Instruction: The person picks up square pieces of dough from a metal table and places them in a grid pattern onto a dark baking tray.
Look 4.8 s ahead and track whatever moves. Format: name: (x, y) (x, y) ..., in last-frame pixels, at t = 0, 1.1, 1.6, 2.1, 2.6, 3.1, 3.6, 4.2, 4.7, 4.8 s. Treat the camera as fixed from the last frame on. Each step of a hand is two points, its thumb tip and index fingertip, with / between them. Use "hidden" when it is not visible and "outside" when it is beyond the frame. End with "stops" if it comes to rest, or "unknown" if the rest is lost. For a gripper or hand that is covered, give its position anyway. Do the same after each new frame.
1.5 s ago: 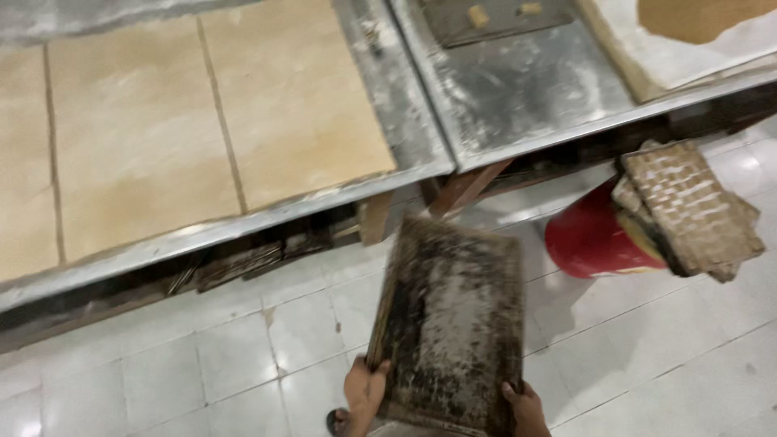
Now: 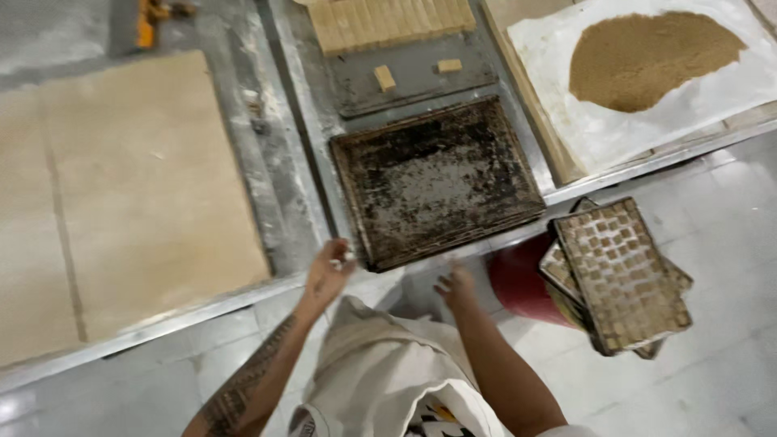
left hand: (352, 260)/(343, 244) (368, 210)/(343, 204) (415, 132)/(431, 135) (406, 128)/(380, 122) (362, 137)/(360, 145) (460, 94)/(452, 101) (419, 100)/(396, 98) (315, 152)/(309, 173) (304, 164)/(283, 159) (302, 172)/(283, 168)
right hand: (454, 253)/(452, 260) (528, 152)/(492, 174) (446, 123)/(433, 105) (421, 44)/(391, 47) (448, 150)/(439, 152) (466, 84)/(469, 102) (432, 73)/(406, 95) (342, 54)/(344, 54) outside outside

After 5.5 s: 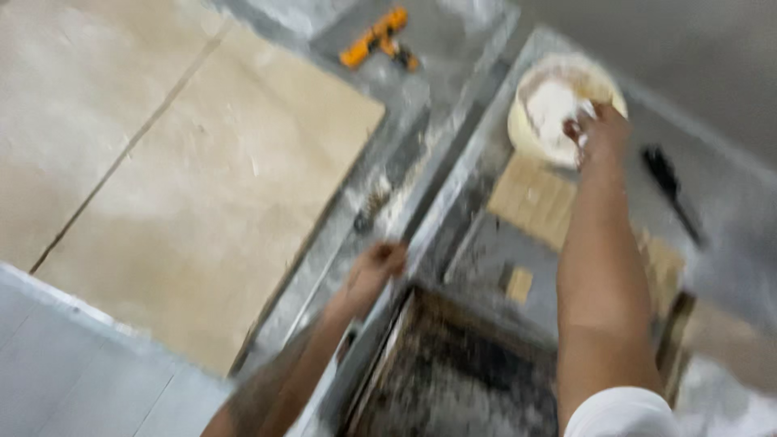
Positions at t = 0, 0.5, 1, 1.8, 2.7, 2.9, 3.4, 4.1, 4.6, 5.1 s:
small block of dough squares: (594, 336) (594, 336) (594, 336) (594, 336) (594, 336) (594, 336) (590, 330) (592, 346) outside outside
left hand: (409, 251)/(407, 257) (467, 284)/(478, 290) (518, 436)/outside (419, 395)/(431, 395) (276, 342)/(273, 333) (296, 346)/(294, 331) (546, 341)/(555, 329) (574, 335)/(572, 328) outside/(398, 417) outside/(393, 435)
right hand: (576, 113)/(578, 105) (512, 299)/(503, 288) (577, 421)/(566, 416) outside/(439, 429) (314, 333)/(316, 316) (335, 336)/(332, 319) (607, 350)/(614, 336) (605, 367)/(618, 349) outside outside

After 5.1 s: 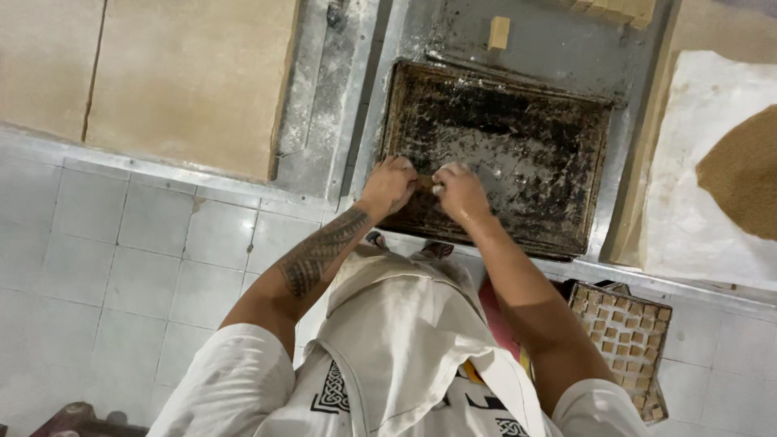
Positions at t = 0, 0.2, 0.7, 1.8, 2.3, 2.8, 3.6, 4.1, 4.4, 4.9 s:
left hand: (414, 185)/(414, 178) (407, 180)/(401, 180) (382, 211)/(384, 192) (422, 181)/(420, 181) (427, 221)/(430, 201) (411, 184)/(418, 171) (429, 177)/(425, 176) (458, 213)/(468, 198) (464, 223)/(461, 199) (408, 186)/(412, 170)
right hand: (434, 187)/(437, 178) (439, 182)/(444, 177) (408, 216)/(413, 196) (456, 186)/(461, 180) (450, 222)/(458, 205) (437, 194)/(440, 178) (477, 186)/(482, 178) (493, 224)/(498, 206) (499, 223)/(502, 206) (438, 187)/(438, 174)

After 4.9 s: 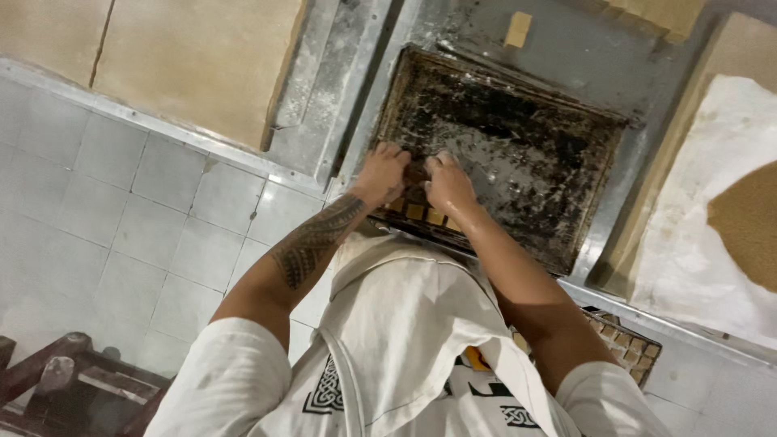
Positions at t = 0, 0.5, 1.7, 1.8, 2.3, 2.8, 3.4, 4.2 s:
small block of dough squares: (415, 172) (396, 170) hidden hidden hidden hidden hidden hidden
small block of dough squares: (518, 29) (518, 29) (498, 18) (493, 23) (524, 202) (531, 198) (533, 201) (538, 201)
left hand: (398, 179)/(404, 163) (384, 177)/(385, 164) (384, 158)/(382, 145) (385, 159)/(383, 146) (477, 201)/(484, 186) (512, 194)/(519, 185) (506, 217)/(504, 213) (510, 226)/(519, 202)
right hand: (427, 184)/(429, 171) (408, 182)/(414, 173) (495, 22)/(514, 21) (487, 34)/(511, 23) (527, 207)/(531, 185) (542, 207)/(545, 192) (552, 220)/(547, 212) (542, 224)/(550, 210)

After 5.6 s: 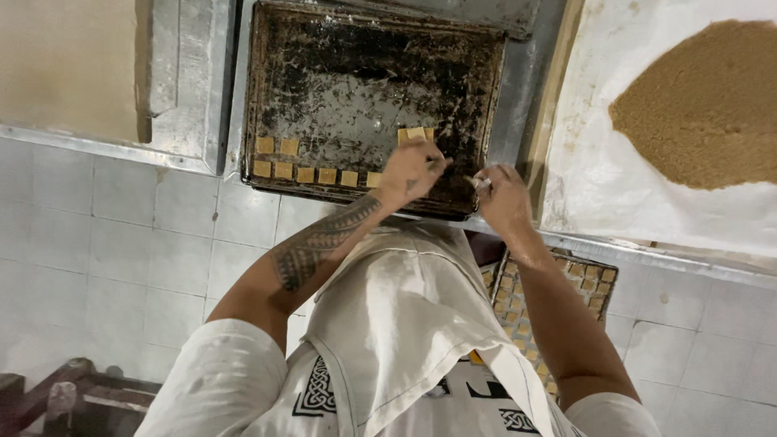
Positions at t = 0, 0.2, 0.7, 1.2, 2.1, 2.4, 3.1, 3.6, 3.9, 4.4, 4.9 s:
small block of dough squares: (415, 136) (415, 136) (415, 136) (418, 136) (417, 140) (413, 138) (413, 138) (413, 138) (413, 138) (413, 138) (423, 108)
left hand: (445, 167)/(438, 166) (446, 183)/(443, 178) (432, 192)/(431, 164) (410, 136)/(410, 123) (405, 133)/(407, 126) (344, 124)/(348, 112) (301, 164)/(309, 143) (309, 162)/(306, 135) (301, 164)/(305, 139) (378, 154)/(381, 126) (402, 110)/(413, 94)
right hand: (480, 184)/(481, 177) (473, 190)/(476, 181) (457, 191)/(467, 169) (434, 171)/(439, 160) (413, 172)/(420, 160) (374, 170)/(386, 161) (331, 161)/(335, 135) (330, 161)/(338, 137) (327, 165)/(333, 141) (420, 147)/(429, 121) (437, 123)/(436, 100)

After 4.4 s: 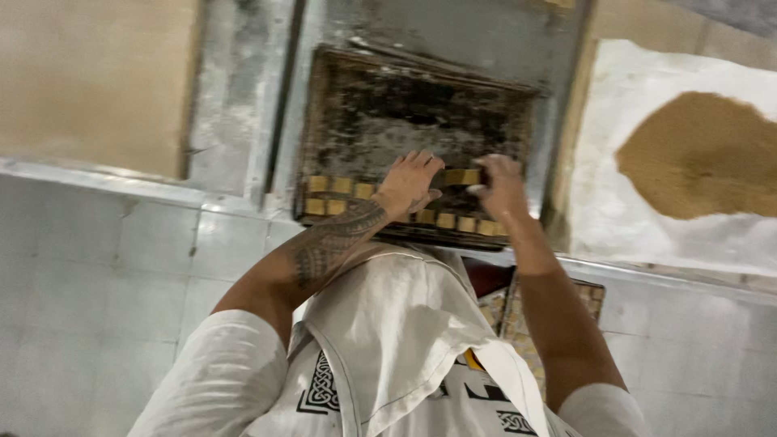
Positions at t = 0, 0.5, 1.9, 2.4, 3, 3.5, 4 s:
small block of dough squares: (461, 177) (467, 151) stops
left hand: (434, 192)/(436, 167) (449, 151)/(458, 138) (406, 202)/(408, 178) (451, 164)/(453, 145) (447, 155)/(446, 155) (440, 190)/(442, 185) (449, 157)/(452, 139)
right hand: (472, 186)/(479, 162) (480, 164)/(479, 143) (433, 205)/(434, 181) (477, 165)/(483, 151) (491, 147)/(489, 146) (481, 196)/(482, 183) (484, 161)/(487, 145)

